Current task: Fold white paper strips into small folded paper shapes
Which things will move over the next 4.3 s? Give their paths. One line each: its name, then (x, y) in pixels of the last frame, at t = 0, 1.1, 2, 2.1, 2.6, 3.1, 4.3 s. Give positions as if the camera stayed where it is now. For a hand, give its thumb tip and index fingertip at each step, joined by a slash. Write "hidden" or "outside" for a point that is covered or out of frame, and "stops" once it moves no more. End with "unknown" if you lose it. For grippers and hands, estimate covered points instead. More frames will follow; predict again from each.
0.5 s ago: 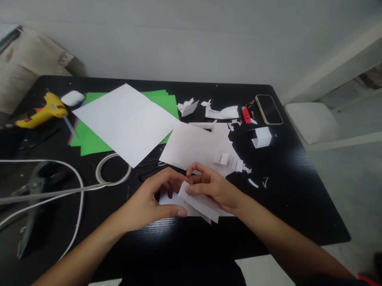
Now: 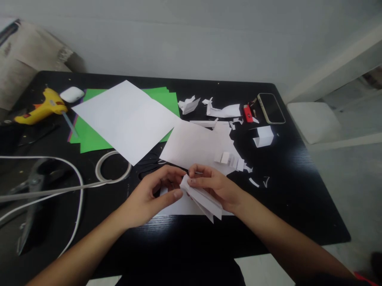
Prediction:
long white paper strip: (201, 198) (196, 198) (189, 201) (188, 201) (184, 190) (184, 180) (182, 179)
left hand: (183, 190)/(187, 177) (182, 187)/(185, 176) (173, 177)/(175, 178) (173, 177)/(175, 177) (176, 180)/(178, 181) (178, 187)/(178, 182) (178, 182)/(178, 177)
right hand: (187, 182)/(192, 177) (186, 185)/(194, 177) (186, 183)/(180, 177) (185, 184)/(181, 177) (183, 185)/(184, 181) (182, 184)/(185, 179) (182, 187)/(187, 178)

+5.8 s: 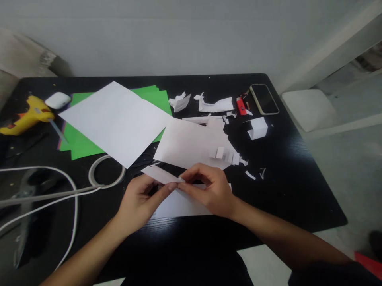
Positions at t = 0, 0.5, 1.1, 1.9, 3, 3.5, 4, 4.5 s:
long white paper strip: (168, 178) (170, 177) (174, 182) (172, 190) (174, 177) (176, 180) (177, 178) (177, 182)
left hand: (174, 185)/(177, 183) (172, 182)/(173, 187) (171, 178)/(170, 190) (181, 204)/(181, 184) (176, 186)/(173, 179) (174, 181)/(173, 179) (176, 187)/(174, 173) (172, 178)/(172, 175)
right hand: (177, 187)/(180, 182) (175, 190)/(180, 181) (177, 185)/(178, 176) (178, 190)/(181, 172) (177, 184)/(177, 173) (177, 188)/(180, 175) (178, 185)/(178, 173) (177, 180)/(176, 177)

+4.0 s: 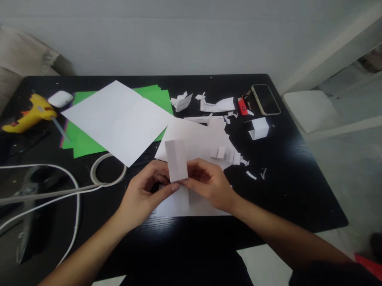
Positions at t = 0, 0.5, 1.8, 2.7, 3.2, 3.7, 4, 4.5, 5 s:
long white paper strip: (178, 176) (178, 180) (169, 181) (167, 179) (178, 201) (178, 186) stops
left hand: (177, 185)/(175, 172) (173, 177)/(173, 174) (167, 172)/(163, 162) (155, 171)/(151, 171) (174, 182)/(172, 177) (176, 183)/(178, 177) (176, 181)/(176, 176) (175, 182)/(178, 180) (174, 181)/(177, 180)
right hand: (179, 184)/(179, 172) (178, 179)/(178, 176) (182, 176)/(183, 165) (190, 170)/(184, 168) (178, 184)/(177, 176) (177, 183)/(179, 179) (178, 181)/(179, 178) stops

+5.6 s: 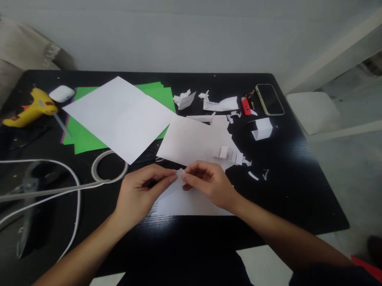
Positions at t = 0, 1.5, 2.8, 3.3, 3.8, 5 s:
long white paper strip: (178, 184) (167, 213) (167, 213) (167, 213) (164, 212) (162, 211)
left hand: (174, 178)/(176, 175) (176, 186)/(174, 192) (175, 186)/(173, 193) (175, 185)/(173, 193) (172, 183)/(170, 191) (173, 181)/(170, 188)
right hand: (181, 179)/(184, 177) (176, 196)/(181, 193) (176, 197)/(181, 194) (176, 198)/(181, 194) (177, 196)/(182, 193) (180, 193)/(184, 194)

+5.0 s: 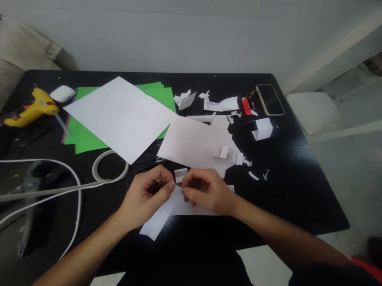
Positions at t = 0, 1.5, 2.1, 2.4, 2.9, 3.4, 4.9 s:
long white paper strip: (163, 211) (164, 210) (165, 209) (164, 209) (167, 209) (173, 209) (176, 214)

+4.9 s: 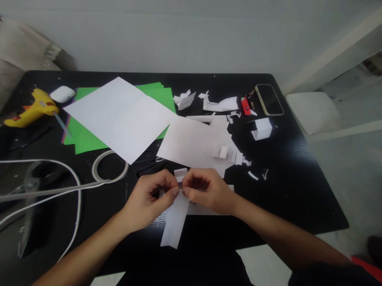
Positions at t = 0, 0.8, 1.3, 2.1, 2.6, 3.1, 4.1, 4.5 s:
long white paper strip: (175, 214) (172, 207) (175, 203) (174, 207) (184, 181) (180, 180) (181, 179) (181, 182)
left hand: (175, 186)/(174, 195) (168, 176)/(166, 184) (169, 171)/(168, 180) (170, 171)/(169, 180) (172, 177)/(177, 176) (174, 178)/(175, 177) (173, 175)/(175, 172) (170, 174)/(172, 173)
right hand: (182, 192)/(186, 193) (186, 186)/(186, 179) (184, 191)/(177, 181) (186, 190)/(177, 179) (183, 179)/(182, 179) (180, 183)/(180, 177) (184, 175)/(184, 171) (185, 175)/(183, 169)

